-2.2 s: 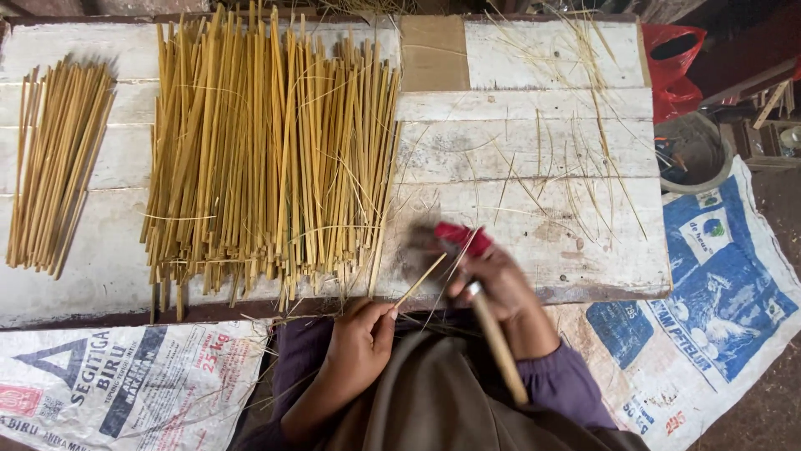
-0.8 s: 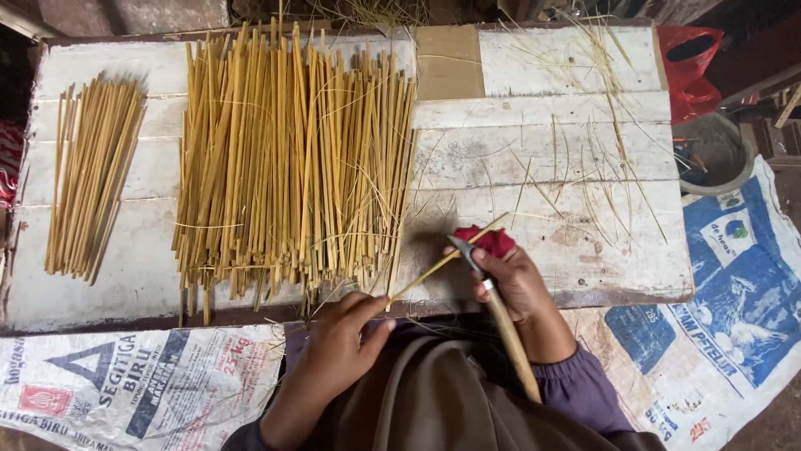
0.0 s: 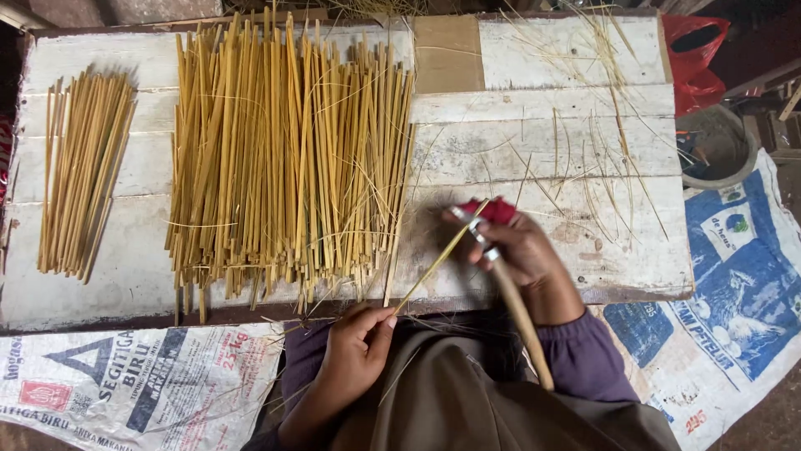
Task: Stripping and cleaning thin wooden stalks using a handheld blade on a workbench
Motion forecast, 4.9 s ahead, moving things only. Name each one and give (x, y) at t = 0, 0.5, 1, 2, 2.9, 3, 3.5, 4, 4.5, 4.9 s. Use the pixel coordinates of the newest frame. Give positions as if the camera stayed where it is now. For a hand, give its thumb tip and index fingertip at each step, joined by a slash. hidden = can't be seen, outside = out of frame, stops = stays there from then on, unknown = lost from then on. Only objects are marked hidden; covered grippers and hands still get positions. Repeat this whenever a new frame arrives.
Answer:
wooden-handled knife: (512, 296) (527, 273) (506, 290) (525, 314) (577, 276) (542, 314) (482, 355) (508, 345) (547, 317) (518, 327)
thin wooden stalk: (438, 262) (429, 270) (434, 267) (458, 267) (465, 279) (463, 272) (459, 275) (471, 275) (478, 277) (469, 262)
left hand: (392, 321)/(396, 313) (387, 326)/(393, 323) (394, 322)/(400, 320) (419, 327)/(422, 326) (422, 335)/(431, 322) (424, 331)/(433, 317) (417, 325)/(422, 314) (431, 324)/(436, 312) (441, 321)/(444, 315) (438, 298)/(441, 292)
right hand: (478, 228)/(459, 212) (505, 205)/(499, 200) (477, 224)/(459, 207) (494, 264)/(501, 273) (566, 201)/(555, 189) (510, 253)/(496, 210) (440, 314)/(428, 310) (466, 300)/(454, 290) (512, 258)/(494, 248) (472, 272)/(463, 262)

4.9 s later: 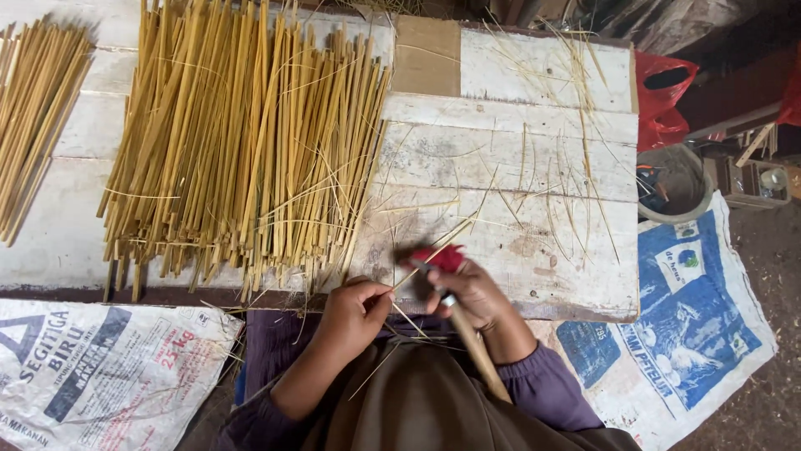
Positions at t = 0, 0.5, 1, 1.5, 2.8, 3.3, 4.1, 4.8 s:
wooden-handled knife: (464, 331) (439, 340) (446, 339) (489, 322) (469, 340) (460, 338) (443, 330) (452, 317)
thin wooden stalk: (425, 262) (421, 264) (422, 268) (425, 274) (421, 283) (412, 279) (419, 252) (383, 269)
left hand: (390, 295)/(394, 290) (379, 309)/(380, 306) (376, 312)/(379, 311) (379, 315)/(381, 313) (378, 313)/(376, 319) (365, 307)/(362, 318) (371, 289)/(375, 282) (382, 281)/(393, 277)
right hand: (425, 272)/(418, 260) (409, 297)/(389, 271) (414, 293)/(404, 275) (463, 259)/(459, 242) (441, 283)/(435, 269) (430, 286)/(417, 264) (413, 279)/(405, 257) (435, 250)/(417, 229)

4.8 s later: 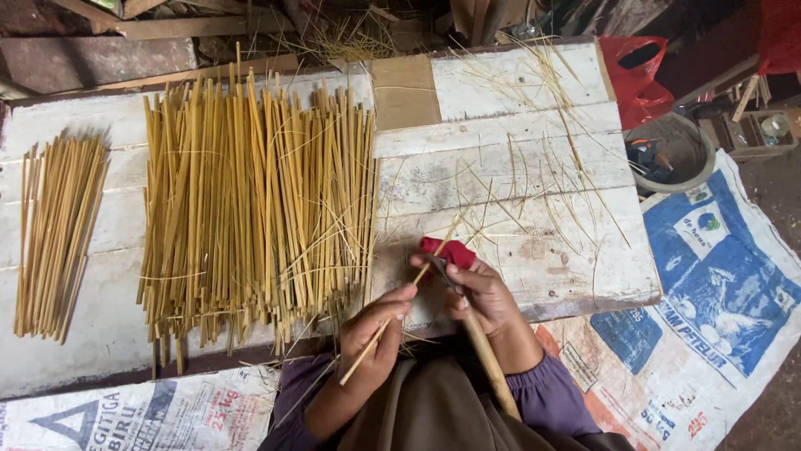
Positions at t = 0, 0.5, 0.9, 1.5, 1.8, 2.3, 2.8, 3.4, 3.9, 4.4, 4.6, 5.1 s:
wooden-handled knife: (477, 333) (477, 324) (453, 335) (471, 331) (518, 308) (479, 322) (473, 277) (280, 288) (389, 317) (459, 345) (469, 356) (463, 353)
thin wooden stalk: (400, 302) (416, 281) (420, 275) (428, 272) (436, 267) (421, 278) (316, 252) (32, 249) hidden hidden hidden hidden
thin wooden stalk: hidden hidden hidden hidden hidden hidden hidden hidden hidden hidden (162, 136) (421, 281)
left hand: (402, 313)/(412, 307) (379, 326)/(386, 329) (379, 323)/(385, 323) (380, 319)/(384, 316) (379, 319)/(383, 316) (360, 333)/(365, 329) (257, 339)/(265, 328) (86, 294)/(56, 295) (168, 250)/(149, 242) (227, 235)/(212, 238) (168, 258)/(167, 260) (372, 335)/(373, 328)
right hand: (447, 272)/(426, 254) (442, 264)/(425, 249) (420, 292)/(407, 282) (435, 279)/(425, 269) (493, 239)/(481, 212) (446, 270)/(443, 263) (451, 211)/(448, 202) (258, 233)/(232, 223) (367, 263)/(348, 241) (434, 285)/(418, 263) (440, 301)/(425, 275) (433, 284)/(411, 272)

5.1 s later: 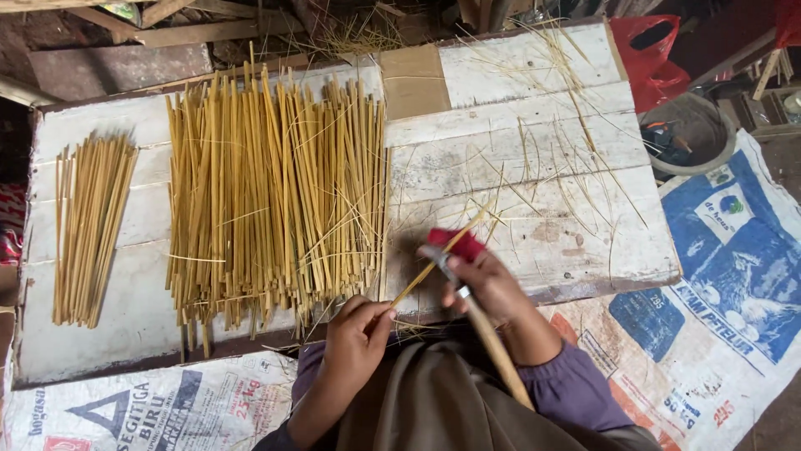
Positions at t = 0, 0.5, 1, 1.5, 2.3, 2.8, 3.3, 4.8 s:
wooden-handled knife: (481, 324) (517, 292) (476, 317) (449, 340) (449, 340) (503, 328) hidden (478, 304)
thin wooden stalk: (437, 259) (432, 255) (438, 253) (444, 253) (442, 247) (397, 240) (396, 238) (419, 272)
left hand: (391, 312)/(391, 306) (392, 318)/(398, 313) (398, 313)/(400, 311) (400, 313)/(401, 310) (395, 323)/(390, 328) (370, 318)/(369, 320) (379, 322)/(380, 308) (381, 331)/(387, 323)
right hand: (448, 260)/(426, 251) (484, 232)/(477, 198) (445, 278)/(445, 278) (415, 303)/(399, 281) (478, 250)/(469, 237) (493, 332)/(485, 315) (509, 366)/(493, 324) (442, 255)/(431, 246)

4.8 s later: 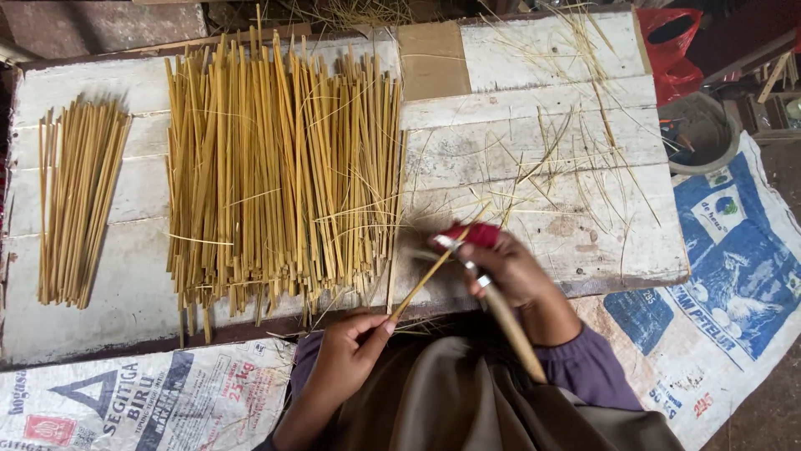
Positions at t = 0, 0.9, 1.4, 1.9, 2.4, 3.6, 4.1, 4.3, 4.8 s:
wooden-handled knife: (497, 304) (448, 344) (447, 347) (449, 341) (449, 344) (513, 288) (489, 301) (459, 321) (468, 318)
left hand: (394, 326)/(398, 318) (396, 313)/(398, 307) (395, 318)/(397, 310) (396, 317)/(397, 310) (393, 317)/(394, 313) (380, 310)/(380, 307) (377, 308)/(375, 304) (382, 302)/(381, 299) (378, 307)/(376, 303)
right hand: (461, 252)/(449, 242) (408, 308)/(403, 306) (407, 311)/(395, 298) (410, 304)/(395, 292) (407, 304)/(391, 290) (487, 224)/(483, 183) (458, 243)/(445, 209) (421, 276)/(403, 255) (429, 272)/(415, 255)

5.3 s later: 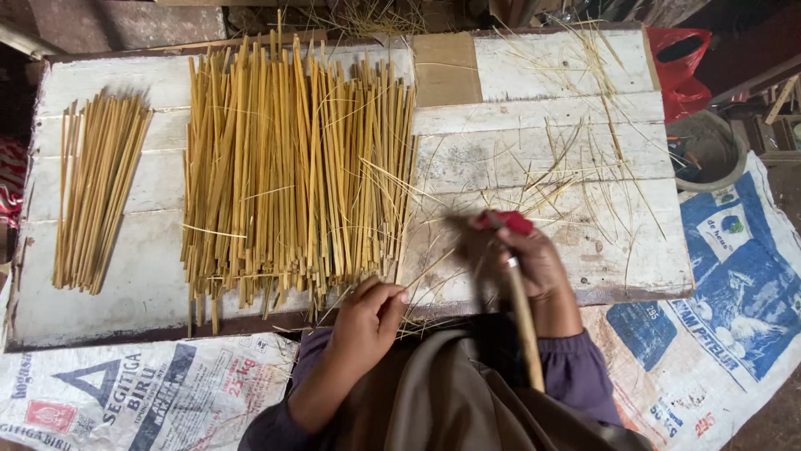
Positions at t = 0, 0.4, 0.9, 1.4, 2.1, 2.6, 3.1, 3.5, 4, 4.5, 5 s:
wooden-handled knife: (521, 299) (533, 322) (518, 310) (503, 306) (454, 350) (485, 312) (513, 288) (533, 283) (489, 315) (448, 346) (458, 332)
thin wooden stalk: (427, 271) (357, 243) (432, 278) (442, 274) (443, 265) (432, 276) (420, 287) (429, 280) (431, 274) (434, 269) (433, 263)
left hand: (403, 296)/(403, 291) (362, 256)/(370, 245) (363, 329)/(375, 315) (400, 320)/(402, 317) (402, 319)/(407, 320) (392, 330)/(400, 324) (378, 347)/(387, 342) (383, 335)/(387, 330) (388, 326)/(390, 324) (390, 320)/(390, 318) (388, 311)/(386, 313)
right hand: (498, 236)/(491, 221) (516, 273)/(511, 252) (497, 253)/(501, 237) (471, 254)/(463, 227) (417, 316)/(405, 306) (454, 259)/(435, 244) (486, 232)/(467, 205) (512, 219)/(492, 190) (461, 258)/(439, 224) (410, 310)/(395, 294) (423, 293)/(400, 257)

